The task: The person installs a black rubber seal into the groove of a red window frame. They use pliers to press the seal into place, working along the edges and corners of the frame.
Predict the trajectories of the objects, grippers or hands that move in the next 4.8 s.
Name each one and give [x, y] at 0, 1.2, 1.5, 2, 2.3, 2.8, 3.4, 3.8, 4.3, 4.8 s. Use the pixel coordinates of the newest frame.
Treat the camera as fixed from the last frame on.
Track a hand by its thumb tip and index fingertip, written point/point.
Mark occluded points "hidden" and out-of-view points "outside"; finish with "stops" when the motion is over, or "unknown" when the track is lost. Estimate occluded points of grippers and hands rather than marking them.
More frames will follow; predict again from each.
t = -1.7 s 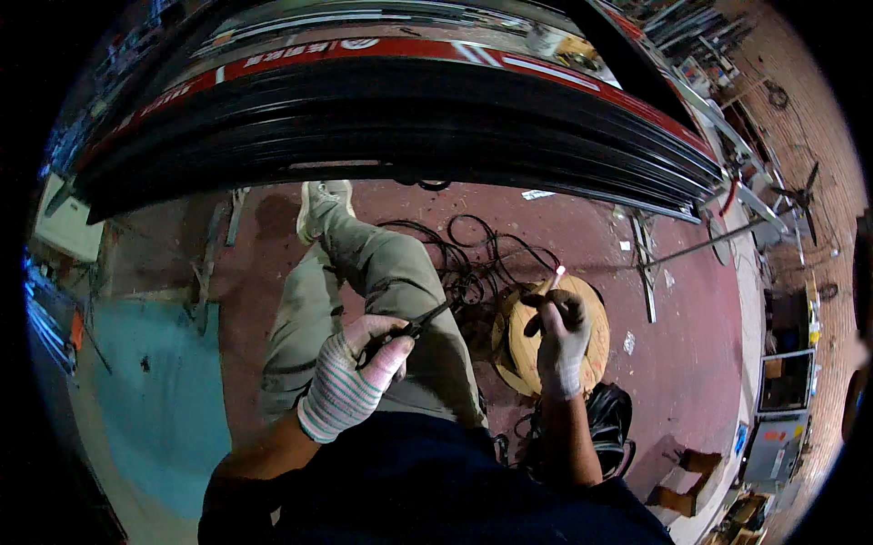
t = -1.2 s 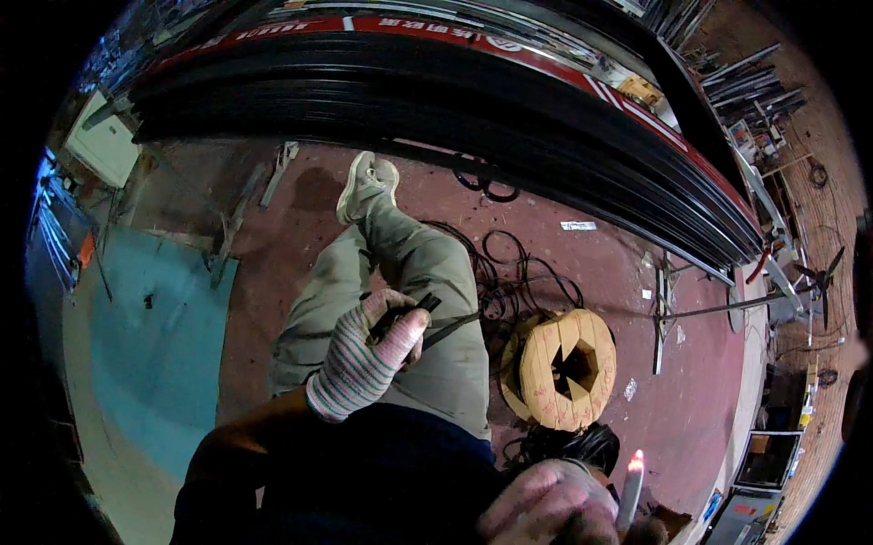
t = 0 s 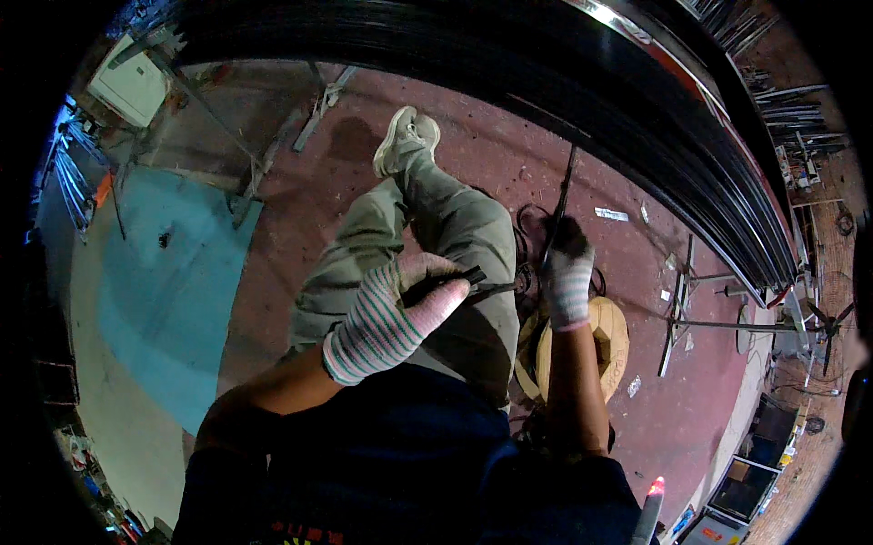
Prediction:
black rubber seal strip: [468, 278] [496, 305] [499, 305] [503, 305] [505, 306] [507, 306] [501, 317] [495, 295] [493, 293] [486, 272]
black-handled scissors: [559, 218] [537, 376] [536, 379] [531, 383] [530, 383] [529, 382] [535, 367] [544, 318] [519, 211] hidden
left hand: [461, 289]/[463, 282] [494, 325]/[490, 325] [495, 326]/[489, 327] [498, 332]/[494, 331] [502, 332]/[497, 331] [502, 334]/[496, 331] [503, 333]/[498, 330] [498, 310]/[503, 302] [474, 308]/[478, 317] [482, 278]/[483, 279]
right hand: [531, 224]/[541, 220] [533, 417]/[537, 403] [523, 413]/[531, 401] [514, 419]/[527, 407] [517, 419]/[522, 408] [519, 418]/[523, 408] [525, 399]/[521, 394] [517, 345]/[533, 339] [513, 220]/[530, 209] [489, 222]/[502, 195]

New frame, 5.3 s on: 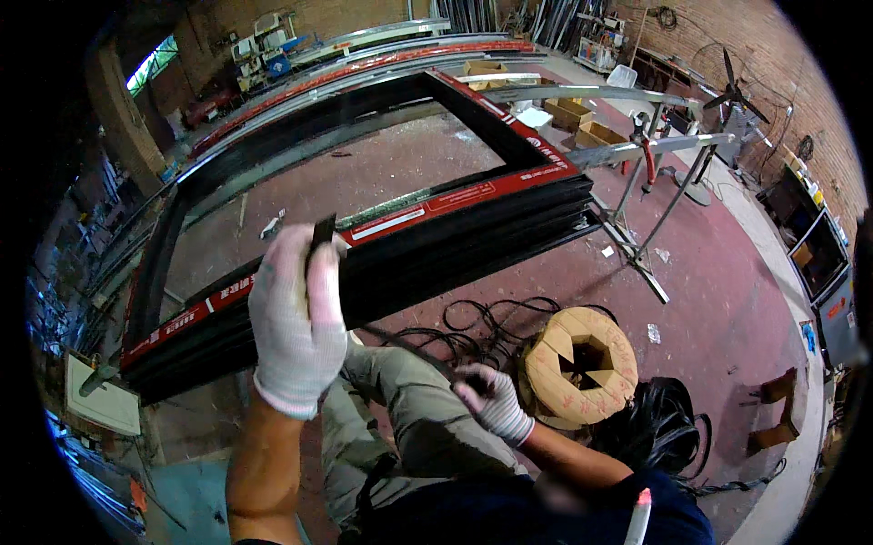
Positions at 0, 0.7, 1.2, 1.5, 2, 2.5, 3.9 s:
black rubber seal strip: [389, 338] [323, 391] [370, 400] [374, 398] [367, 387] [367, 380] [435, 351]
left hand: [323, 248]/[327, 244] [235, 258]/[238, 267] [463, 237]/[446, 222] [494, 225]/[476, 216] [497, 222]/[489, 183] [504, 219]/[507, 161] [422, 280]/[441, 217]
right hand: [456, 385]/[456, 371] [405, 322]/[414, 351] [401, 413]/[393, 421] [399, 404]/[391, 419] [398, 399]/[391, 410] [399, 391]/[390, 405] [479, 315]/[456, 317]

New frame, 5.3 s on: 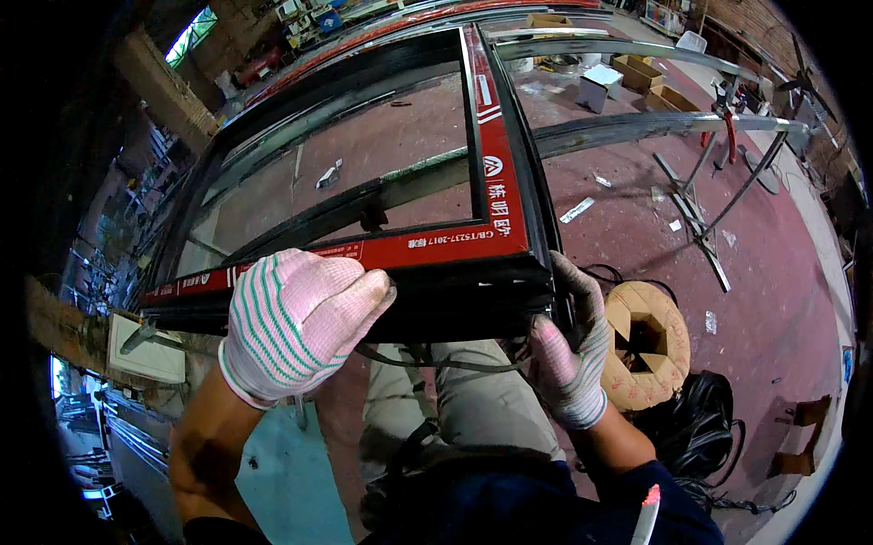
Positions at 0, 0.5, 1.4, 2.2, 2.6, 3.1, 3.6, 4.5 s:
black rubber seal strip: [430, 364] [429, 364] [446, 358] [399, 372] [361, 387] [309, 415] [315, 411] [374, 376]
left hand: [373, 302]/[387, 281] [350, 309]/[363, 286] [379, 314]/[398, 280] [315, 322]/[336, 265] [304, 345]/[305, 300] [407, 271]/[404, 207] [437, 270]/[413, 216] [508, 225]/[447, 194]
right hand: [536, 319]/[553, 255] [536, 321]/[555, 256] [535, 320]/[561, 255] [544, 338]/[568, 277] [427, 404]/[425, 375] [358, 436]/[346, 413] [354, 433]/[344, 410] [407, 403]/[395, 385]

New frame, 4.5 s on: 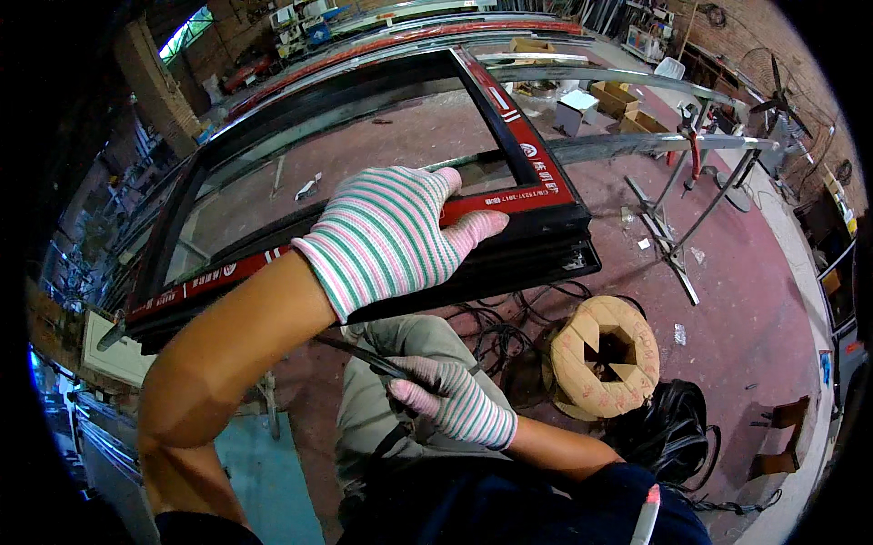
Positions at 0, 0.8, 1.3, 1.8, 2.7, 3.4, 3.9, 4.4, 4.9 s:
black rubber seal strip: [366, 356] [381, 346] [375, 344] [375, 345] [349, 339] [411, 315] [428, 298] [540, 200] [483, 276]
left hand: [489, 222]/[438, 197] [457, 226]/[427, 201] [431, 231]/[408, 206] [395, 240]/[377, 214] [379, 244]/[351, 217] [301, 280]/[282, 245] [235, 336]/[204, 297] [381, 241]/[319, 217] [456, 393]/[458, 369]
right hand: [394, 385]/[381, 371] [405, 380]/[391, 356] [397, 374]/[380, 359] [394, 377]/[378, 361] [370, 369]/[362, 354] [415, 346]/[419, 322] [436, 324]/[432, 305] [521, 282]/[512, 260] [452, 409]/[442, 400]

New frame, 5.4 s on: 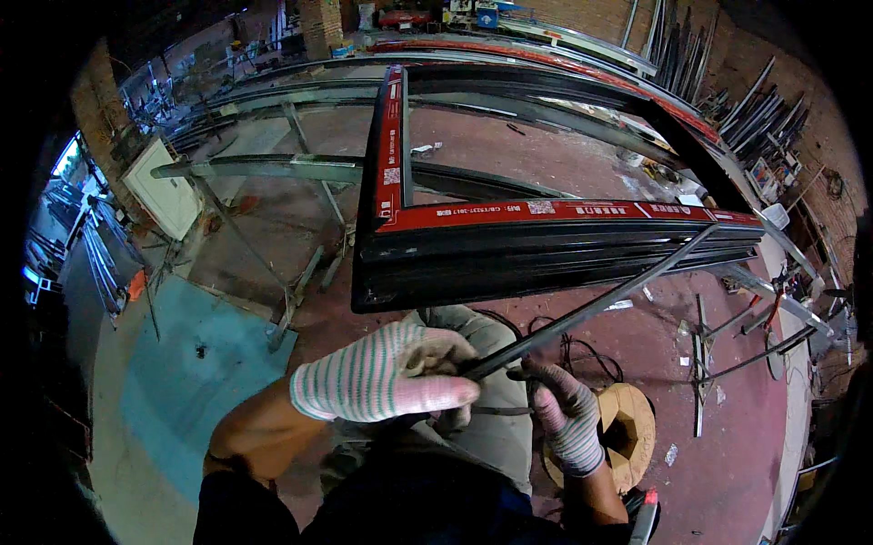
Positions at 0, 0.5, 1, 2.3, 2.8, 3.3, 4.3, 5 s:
black rubber seal strip: [559, 327] [513, 282] [422, 334] [427, 363] [517, 367] [405, 352] [432, 196] [394, 355]
left hand: [471, 391]/[478, 384] [436, 337]/[452, 336] [385, 117]/[407, 148] unknown
right hand: [529, 396]/[523, 369] [546, 396]/[547, 384] [532, 323]/[521, 289] [638, 385]/[635, 372] [741, 475]/[743, 469] [685, 524]/[686, 523] [547, 392]/[542, 377] [442, 370]/[443, 352]

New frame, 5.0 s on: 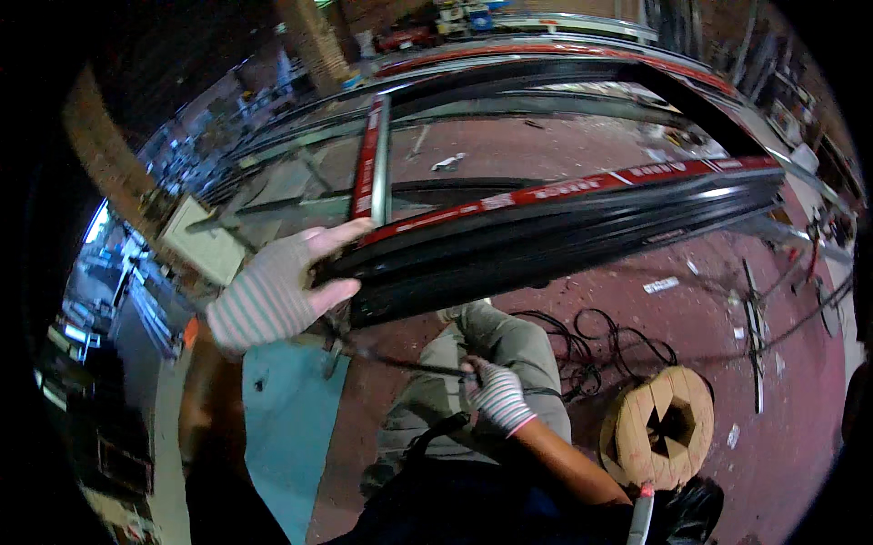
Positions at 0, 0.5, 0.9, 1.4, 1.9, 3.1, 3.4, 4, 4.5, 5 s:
black rubber seal strip: [409, 365] [414, 392] [428, 391] [432, 391] [428, 395] [420, 386] stops
left hand: [352, 293]/[360, 220] [661, 183]/[629, 157] [718, 177]/[690, 164] [710, 177]/[671, 158] [698, 173]/[656, 153] [678, 183]/[625, 163] [666, 184]/[613, 166] [640, 185]/[585, 172] [625, 190]/[575, 167] [591, 196]/[548, 174]
right hand: [471, 376]/[472, 359] [461, 394]/[461, 372] [463, 392]/[463, 373] [463, 390]/[466, 374] [469, 390]/[470, 374] [471, 381]/[470, 370] stops

